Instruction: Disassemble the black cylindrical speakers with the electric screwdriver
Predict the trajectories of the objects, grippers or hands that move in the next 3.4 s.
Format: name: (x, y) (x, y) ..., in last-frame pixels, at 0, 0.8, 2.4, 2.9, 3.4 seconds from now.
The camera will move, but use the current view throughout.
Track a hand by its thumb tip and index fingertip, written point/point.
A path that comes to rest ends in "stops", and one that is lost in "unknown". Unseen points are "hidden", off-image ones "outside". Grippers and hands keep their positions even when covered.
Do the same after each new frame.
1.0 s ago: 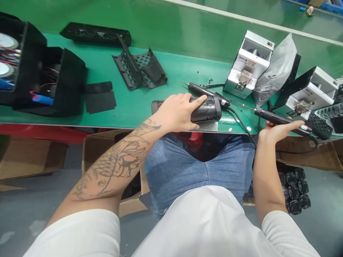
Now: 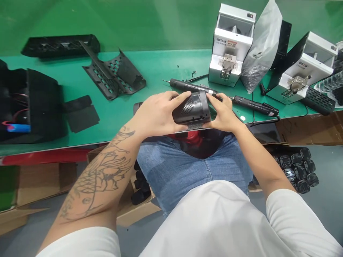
black cylindrical speaker: (176, 112) (178, 112) (151, 129) (210, 139) (211, 141)
left hand: (185, 125)/(189, 94) (186, 129)/(188, 94) (167, 148)/(113, 100) (198, 183)/(198, 186) (195, 182)/(191, 189)
right hand: (201, 128)/(203, 95) (206, 114)/(205, 99) (174, 143)/(129, 94) unknown

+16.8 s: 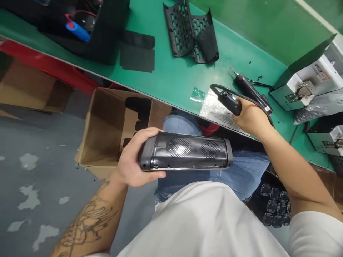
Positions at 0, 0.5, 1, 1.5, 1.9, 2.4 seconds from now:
black cylindrical speaker: (186, 152) (184, 136) (183, 152) (192, 125) (186, 134) (180, 144)
black electric screwdriver with long bit: (232, 104) (278, 90) (227, 95) (226, 92) (226, 87) (223, 86)
left hand: (167, 170)/(159, 129) (167, 160)/(146, 113) (163, 171)/(144, 133) (168, 148)/(153, 95) (145, 145)/(140, 110) (150, 162)/(134, 121)
right hand: (233, 116)/(233, 104) (264, 110)/(271, 98) (226, 110)/(228, 98) (229, 107)/(227, 97) (228, 105)/(230, 93) (226, 104)/(228, 91)

